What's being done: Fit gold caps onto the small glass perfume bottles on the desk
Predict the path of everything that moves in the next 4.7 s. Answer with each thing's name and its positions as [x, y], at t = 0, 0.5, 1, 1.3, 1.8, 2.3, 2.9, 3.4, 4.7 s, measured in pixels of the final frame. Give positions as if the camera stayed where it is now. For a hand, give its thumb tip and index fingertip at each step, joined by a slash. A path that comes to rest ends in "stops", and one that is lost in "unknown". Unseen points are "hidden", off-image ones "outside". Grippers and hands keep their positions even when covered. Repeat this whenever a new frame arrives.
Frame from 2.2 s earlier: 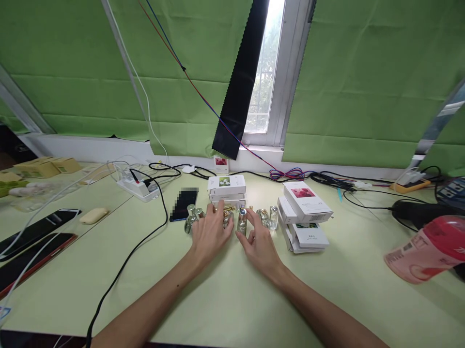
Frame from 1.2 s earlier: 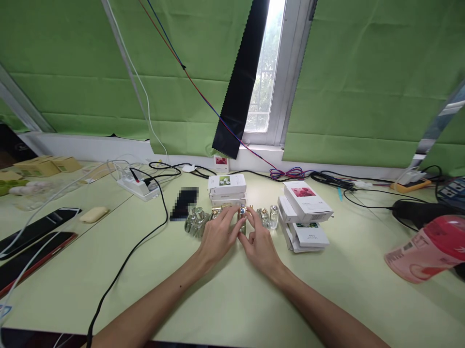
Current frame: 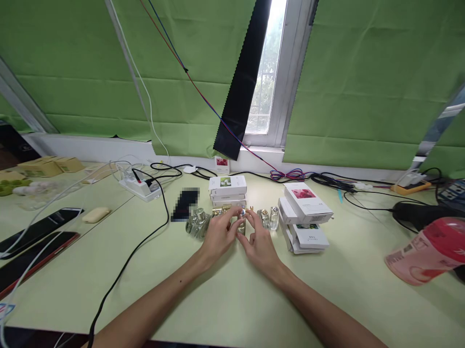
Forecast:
left hand: [241, 218]/[244, 213] [241, 219]/[244, 211] [243, 222]/[244, 210] [241, 221]/[240, 208] [250, 241]/[246, 256] [259, 255]/[250, 269] [264, 260]/[251, 273] [263, 259]/[251, 273] [231, 214]/[229, 203]
right hand: [241, 233]/[244, 209] [241, 233]/[244, 209] [244, 234]/[246, 209] [243, 233]/[247, 209] [243, 230]/[247, 211] [246, 234]/[246, 211] [252, 234]/[250, 213] [249, 230]/[252, 213] [239, 233]/[244, 216]

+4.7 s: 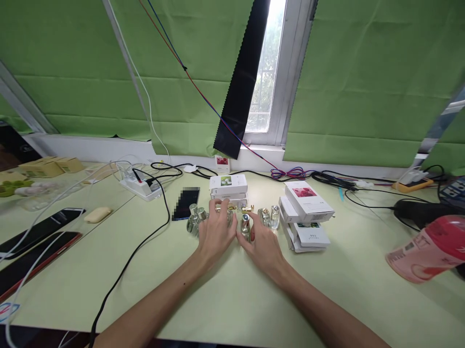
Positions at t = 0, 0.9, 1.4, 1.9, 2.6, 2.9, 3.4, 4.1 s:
small clear glass perfume bottle: [246, 227] [238, 235] [235, 237] [232, 237] [229, 238] [225, 235] [220, 230] [217, 227]
small clear glass perfume bottle: [230, 217] [232, 215] [237, 215] [242, 217] stops
left hand: [232, 213]/[229, 203] [233, 212]/[231, 209] [236, 208]/[235, 208] [228, 201]/[236, 209] [221, 208]/[230, 213] [227, 225]/[236, 228] [251, 244]/[251, 257] [243, 229]/[243, 242]
right hand: [240, 232]/[245, 215] [231, 245]/[237, 241] [227, 248]/[234, 243] [224, 252]/[229, 236] [226, 251]/[227, 230] [230, 248]/[225, 230] [232, 253]/[225, 235] [237, 254]/[232, 252]

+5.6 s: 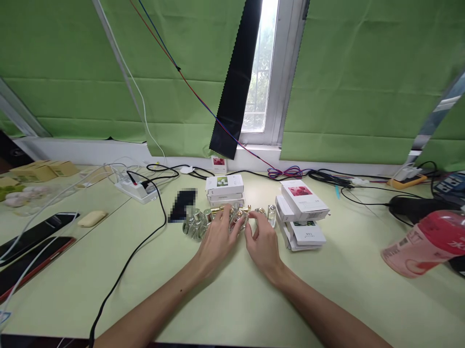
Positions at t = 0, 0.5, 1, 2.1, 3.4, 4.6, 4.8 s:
small clear glass perfume bottle: [242, 217] [241, 218] [247, 219] [252, 223] [253, 223] hidden hidden
left hand: [241, 218]/[237, 206] [242, 223]/[239, 211] [243, 225]/[243, 211] [245, 233]/[245, 214] [249, 237]/[248, 213] [258, 258]/[252, 272] [263, 259]/[251, 273]
right hand: [250, 224]/[247, 214] [249, 223]/[247, 211] [250, 226]/[247, 208] [252, 226]/[251, 211] [253, 222]/[251, 213] [248, 212]/[242, 209] [235, 202]/[231, 202]

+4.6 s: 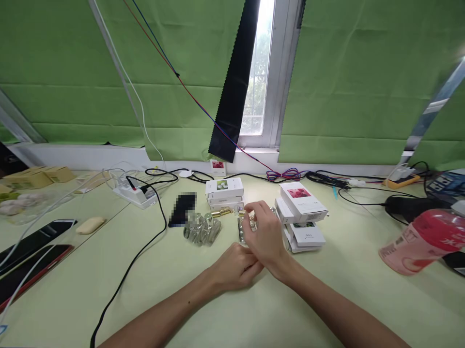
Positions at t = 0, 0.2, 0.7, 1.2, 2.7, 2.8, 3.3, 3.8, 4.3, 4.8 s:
left hand: [260, 261]/[254, 275] [264, 261]/[254, 276] [266, 263]/[251, 277] [268, 266]/[252, 277] stops
right hand: [249, 215]/[243, 212] [236, 205]/[232, 205] [227, 211]/[216, 208] [223, 213]/[209, 211] [232, 208]/[217, 206] [234, 208]/[221, 205] [244, 212]/[239, 210] [246, 213]/[240, 211] [249, 213]/[240, 211] [249, 216]/[243, 217]

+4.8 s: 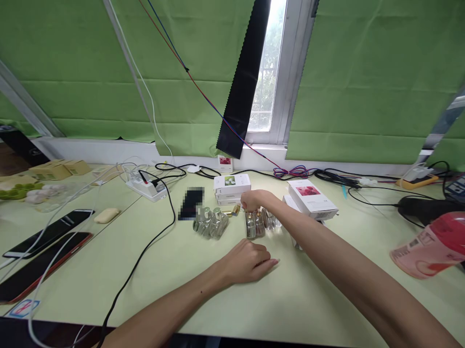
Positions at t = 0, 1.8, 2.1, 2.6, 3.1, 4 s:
left hand: [277, 262]/[261, 271] [277, 263]/[262, 271] [276, 263]/[262, 272] [275, 261]/[262, 270] [255, 228]/[255, 220] [251, 230]/[251, 210]

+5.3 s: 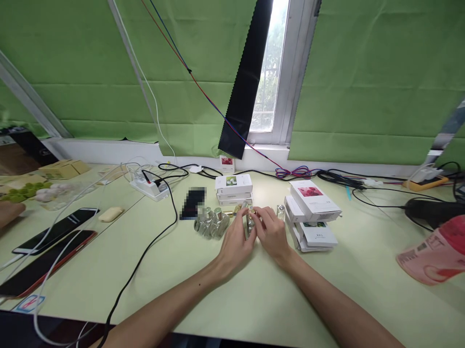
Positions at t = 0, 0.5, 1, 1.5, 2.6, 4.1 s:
left hand: [256, 227]/[251, 209] [256, 226]/[252, 209] [255, 226]/[251, 210] [255, 226]/[252, 210] [257, 228]/[260, 216] [257, 232]/[249, 209]
right hand: [255, 215]/[250, 211] [254, 214]/[249, 211] [252, 215]/[249, 213] [251, 215]/[248, 214] [251, 214]/[251, 220] [251, 214]/[252, 222]

